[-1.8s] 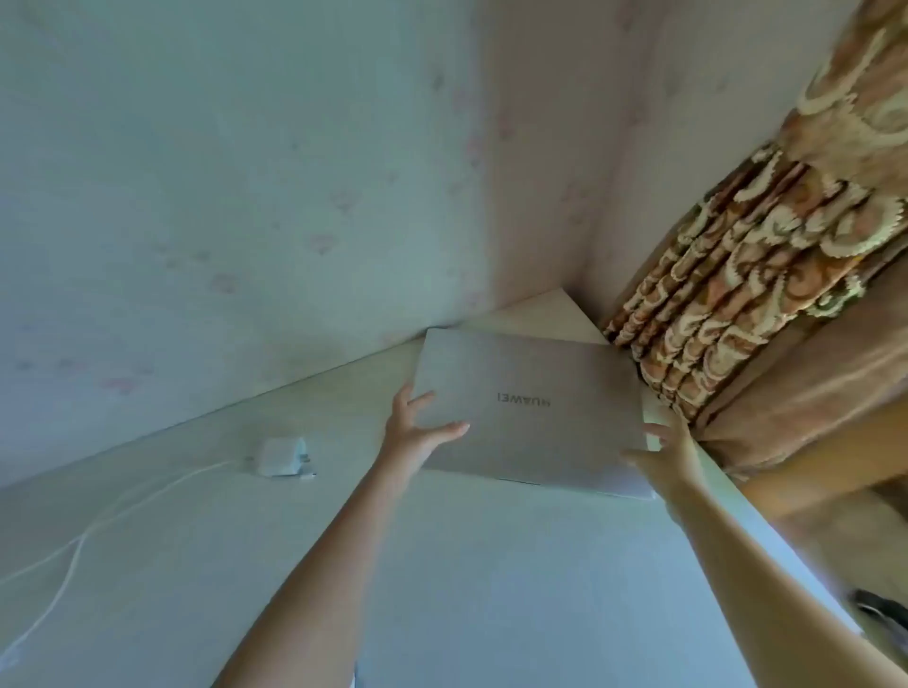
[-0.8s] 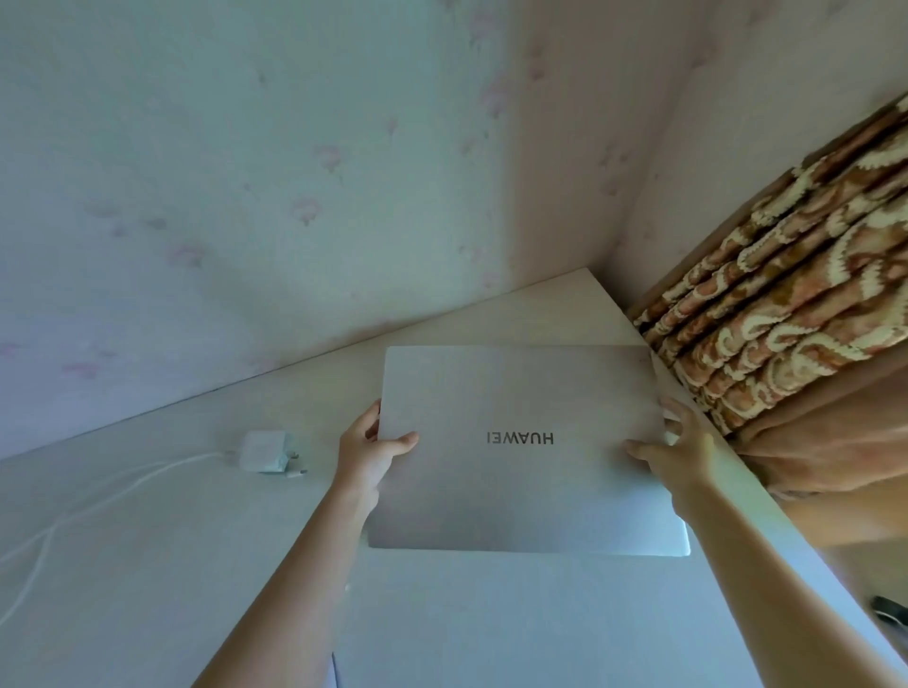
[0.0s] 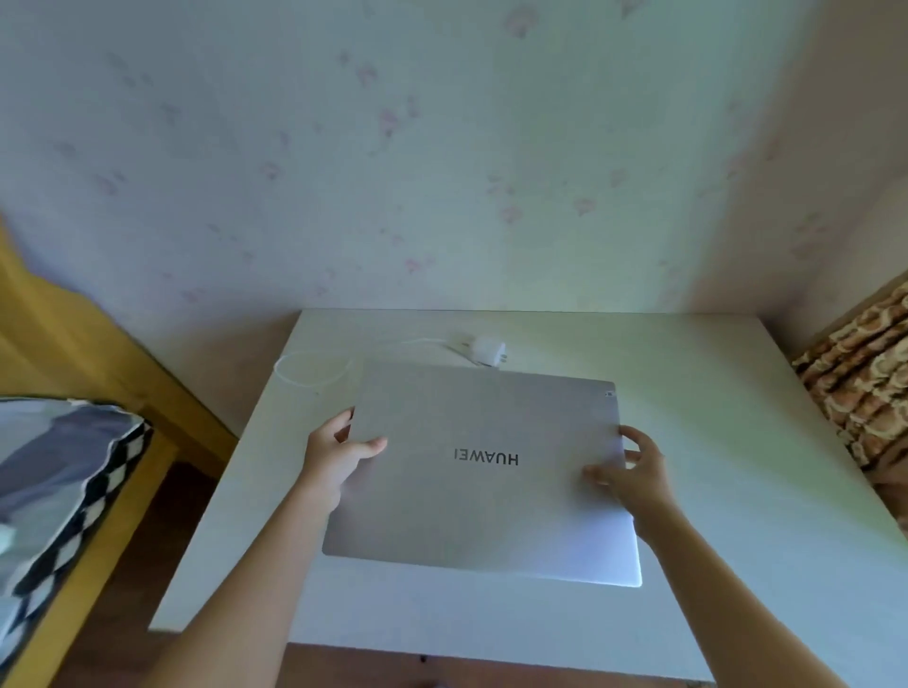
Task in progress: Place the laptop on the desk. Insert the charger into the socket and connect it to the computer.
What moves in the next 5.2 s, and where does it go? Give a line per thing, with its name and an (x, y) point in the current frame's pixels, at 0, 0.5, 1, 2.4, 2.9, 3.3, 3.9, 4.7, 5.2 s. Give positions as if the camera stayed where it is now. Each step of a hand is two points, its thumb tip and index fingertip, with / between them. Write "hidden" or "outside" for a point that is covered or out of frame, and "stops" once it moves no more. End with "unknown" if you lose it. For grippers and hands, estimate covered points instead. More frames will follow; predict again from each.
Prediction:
silver Huawei laptop: (487, 461) (340, 504) (350, 518) stops
white charger with cable: (487, 350) (487, 350) (487, 350) (487, 350) (474, 362) (403, 329) (51, 380) outside outside
left hand: (387, 449)/(376, 415) (240, 492)/(235, 460) (254, 504)/(252, 475) (394, 446)/(400, 376) (394, 445)/(392, 377) (378, 382)/(350, 334) (80, 402)/(44, 373) outside outside
right hand: (589, 478)/(612, 434) (425, 516)/(456, 474) (429, 526)/(462, 485) (477, 362)/(492, 337) (465, 376)/(481, 355) (384, 342)/(402, 303) (30, 399)/(62, 358) outside outside

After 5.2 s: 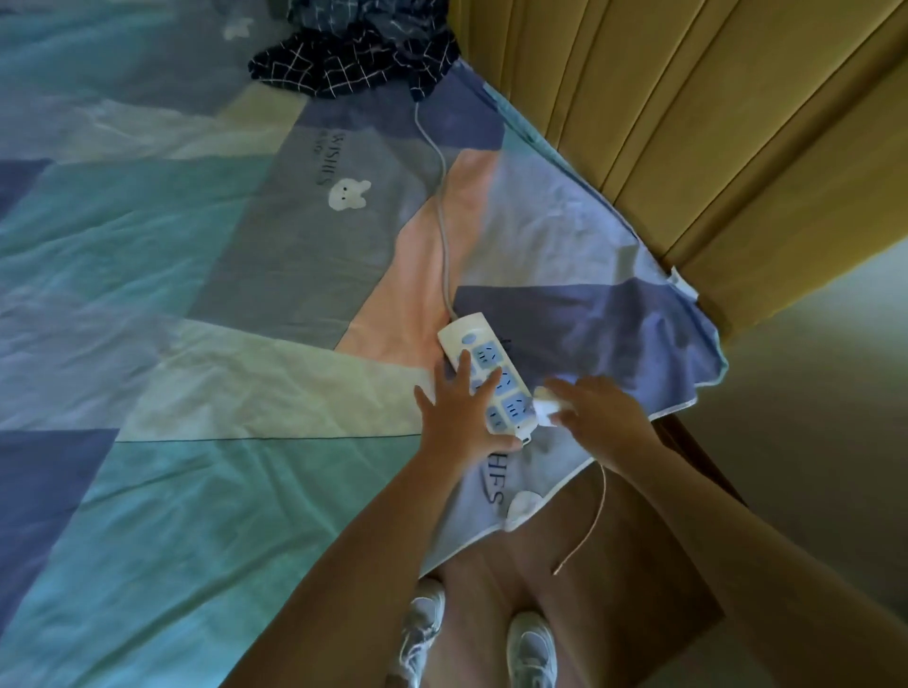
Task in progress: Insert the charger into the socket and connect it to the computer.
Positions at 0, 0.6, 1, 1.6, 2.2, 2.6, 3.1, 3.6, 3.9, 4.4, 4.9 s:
white charger with cable: (548, 406) (545, 389) (523, 396) (514, 399) (511, 401) (519, 397) (529, 393) stops
left hand: (521, 442)/(497, 363) (511, 436)/(505, 369) (504, 436)/(504, 376) (509, 443)/(507, 376) (510, 437)/(502, 366) (574, 403)/(588, 342) (790, 535)/(759, 525) outside outside unknown
right hand: (556, 410)/(543, 377) (556, 396)/(534, 370) (557, 397)/(526, 382) (553, 423)/(538, 416) (538, 434)/(528, 413) (607, 400)/(581, 367) outside outside unknown

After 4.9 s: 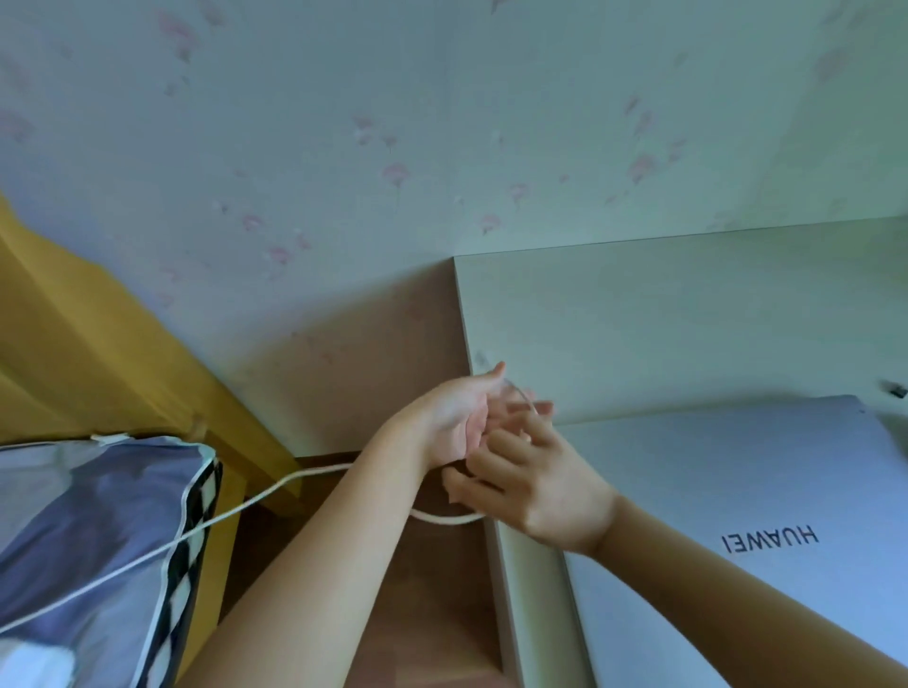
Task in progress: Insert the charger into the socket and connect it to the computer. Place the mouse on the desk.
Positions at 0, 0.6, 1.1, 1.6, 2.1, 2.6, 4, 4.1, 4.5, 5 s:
left hand: (505, 366)/(541, 404) (425, 330)/(451, 336) (514, 461)/(513, 448) (512, 462)/(515, 452) (505, 463)/(512, 453) (504, 465)/(513, 456) (523, 445)/(519, 436) (531, 447)/(527, 415) (635, 468)/(628, 425) (856, 428)/(829, 401)
right hand: (460, 459)/(459, 460) (471, 539)/(466, 441) (535, 511)/(535, 417) (536, 510)/(535, 420) (536, 508)/(538, 417) (535, 509)/(540, 415) (537, 504)/(538, 412) (544, 486)/(542, 412) (645, 468)/(650, 419) (870, 441)/(879, 396)

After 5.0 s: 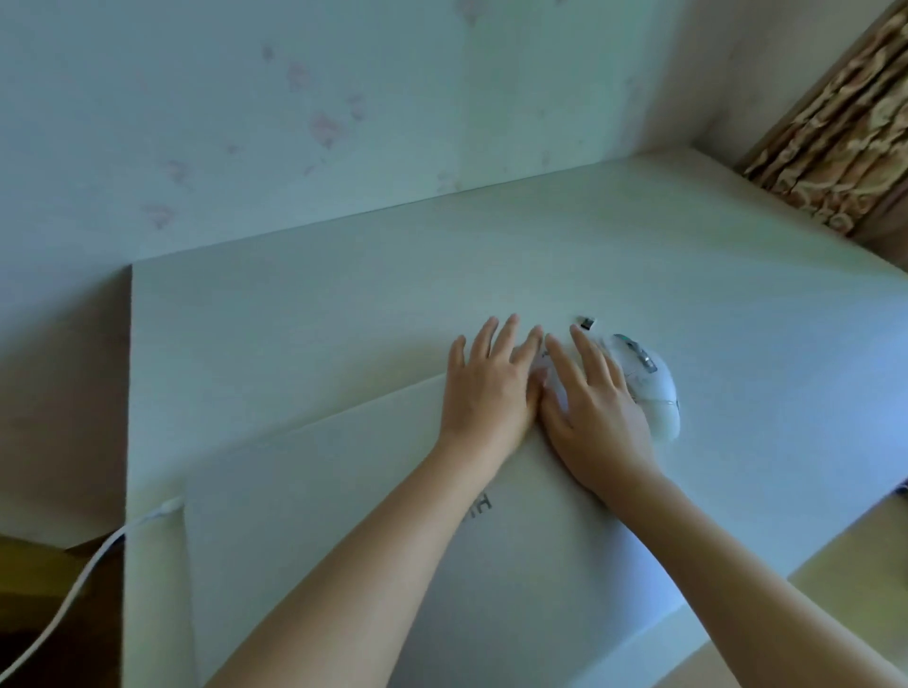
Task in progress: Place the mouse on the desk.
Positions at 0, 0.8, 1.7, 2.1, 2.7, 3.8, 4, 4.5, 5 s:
small USB receiver: (585, 323) hidden (587, 365) (578, 368) (579, 365) (568, 369) stops
white wireless mouse: (645, 386) (645, 386) (645, 386) (645, 386) (645, 386) (645, 386) (645, 386) (645, 386) (647, 356)
left hand: (536, 372)/(527, 348) (575, 359)/(552, 323) (556, 297)/(555, 331) (552, 298)/(550, 333) (558, 292)/(527, 330) (561, 376)/(545, 329) (561, 373)/(545, 329) (562, 373)/(542, 331) (556, 372)/(536, 338)
right hand: (546, 382)/(551, 336) (605, 346)/(581, 330) (598, 357)/(591, 338) (582, 355)/(586, 335) (583, 347)/(606, 329) (558, 415)/(562, 372) (558, 412)/(560, 373) (671, 382)/(680, 351) (667, 348)/(678, 313)

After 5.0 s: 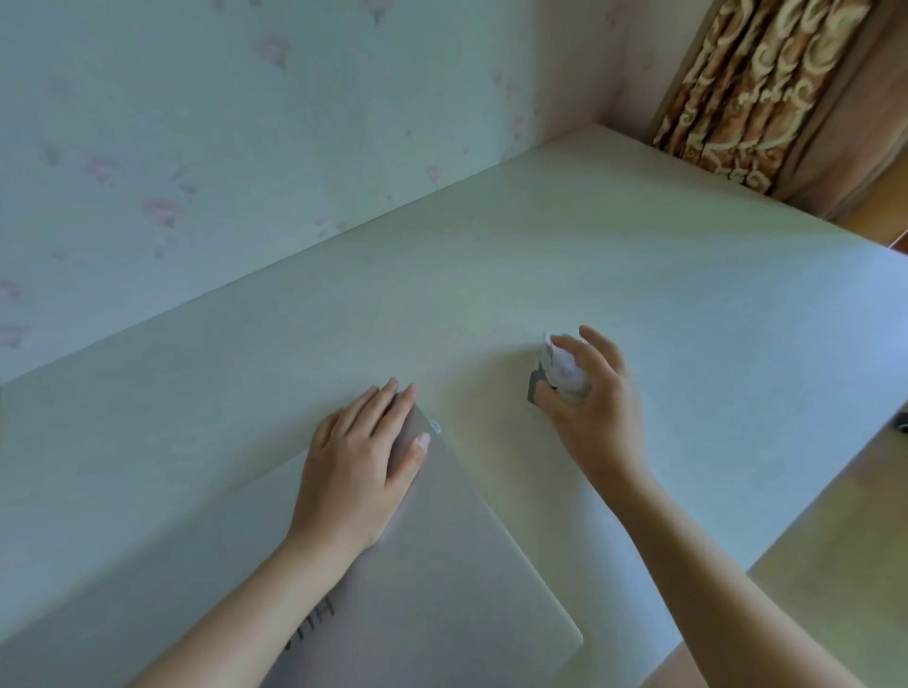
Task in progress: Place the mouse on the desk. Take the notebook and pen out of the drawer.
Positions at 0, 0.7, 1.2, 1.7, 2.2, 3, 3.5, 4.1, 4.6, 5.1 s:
white wireless mouse: (566, 369) (591, 361) (800, 299) (665, 319) (527, 372) (508, 419) (532, 418) stops
left hand: (419, 436)/(407, 394) (560, 335)/(506, 255) (710, 268)/(641, 198) (602, 277)/(571, 252) (490, 441)/(428, 391) (454, 486)/(418, 430) (442, 426)/(412, 388) (474, 619)/(438, 491) unknown
right hand: (544, 382)/(549, 341) (623, 314)/(541, 300) outside/(614, 237) (736, 160)/(566, 256) (516, 403)/(501, 356) (518, 458)/(503, 413) (542, 393)/(517, 354) (737, 559)/(708, 397) unknown

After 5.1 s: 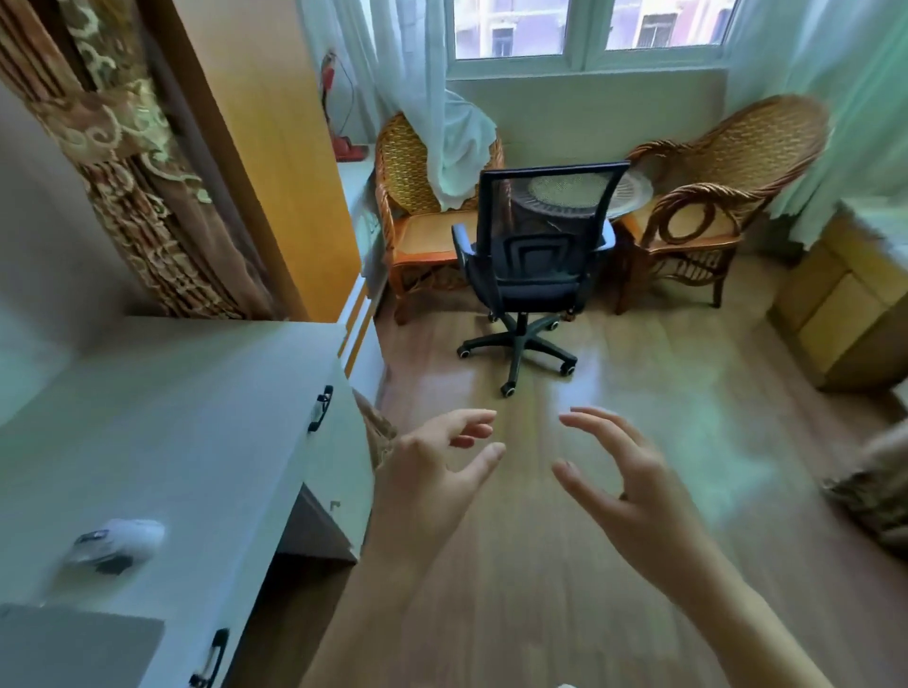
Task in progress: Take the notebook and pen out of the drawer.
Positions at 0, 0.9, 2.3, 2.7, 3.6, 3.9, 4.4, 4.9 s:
left hand: (506, 450)/(498, 413) (816, 264)/(813, 250) outside (889, 132)/(893, 124) (888, 211)/(859, 219) (879, 229)/(853, 237) (863, 253)/(846, 264) (846, 246)/(832, 258)
right hand: (553, 466)/(553, 420) (881, 280)/(869, 272) outside outside (889, 216)/(899, 215) (880, 232)/(888, 231) stops

